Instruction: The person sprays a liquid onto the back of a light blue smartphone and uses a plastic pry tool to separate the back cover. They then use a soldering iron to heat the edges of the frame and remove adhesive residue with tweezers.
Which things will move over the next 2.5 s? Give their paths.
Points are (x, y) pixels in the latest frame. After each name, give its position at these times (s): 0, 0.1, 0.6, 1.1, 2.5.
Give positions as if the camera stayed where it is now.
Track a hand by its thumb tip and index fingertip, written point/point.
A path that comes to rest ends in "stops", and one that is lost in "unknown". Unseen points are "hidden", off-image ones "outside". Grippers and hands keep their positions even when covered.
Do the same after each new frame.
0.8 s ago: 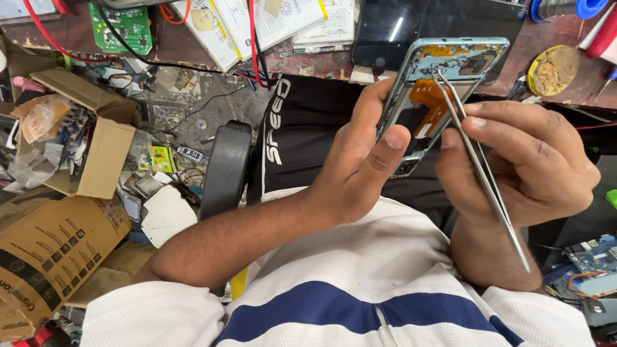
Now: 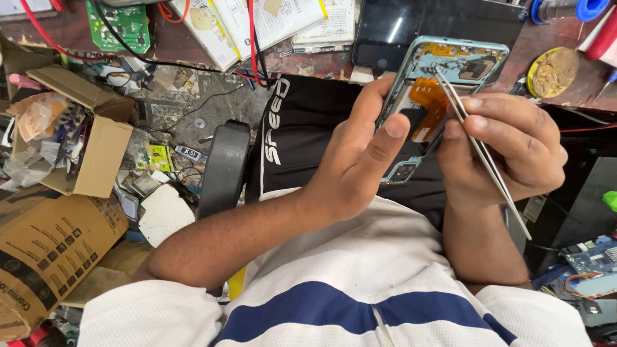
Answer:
metal tweezers: (482, 154) (483, 151) (513, 189) (521, 186) (523, 157)
left hand: (398, 121)/(405, 83) (397, 112)/(403, 79) (410, 125)/(410, 118) (415, 133)/(405, 135) (429, 147)/(424, 139)
right hand: (447, 118)/(471, 121) (449, 121)/(475, 125) (456, 158)/(478, 153) (461, 155)/(483, 146) (481, 129)/(513, 124)

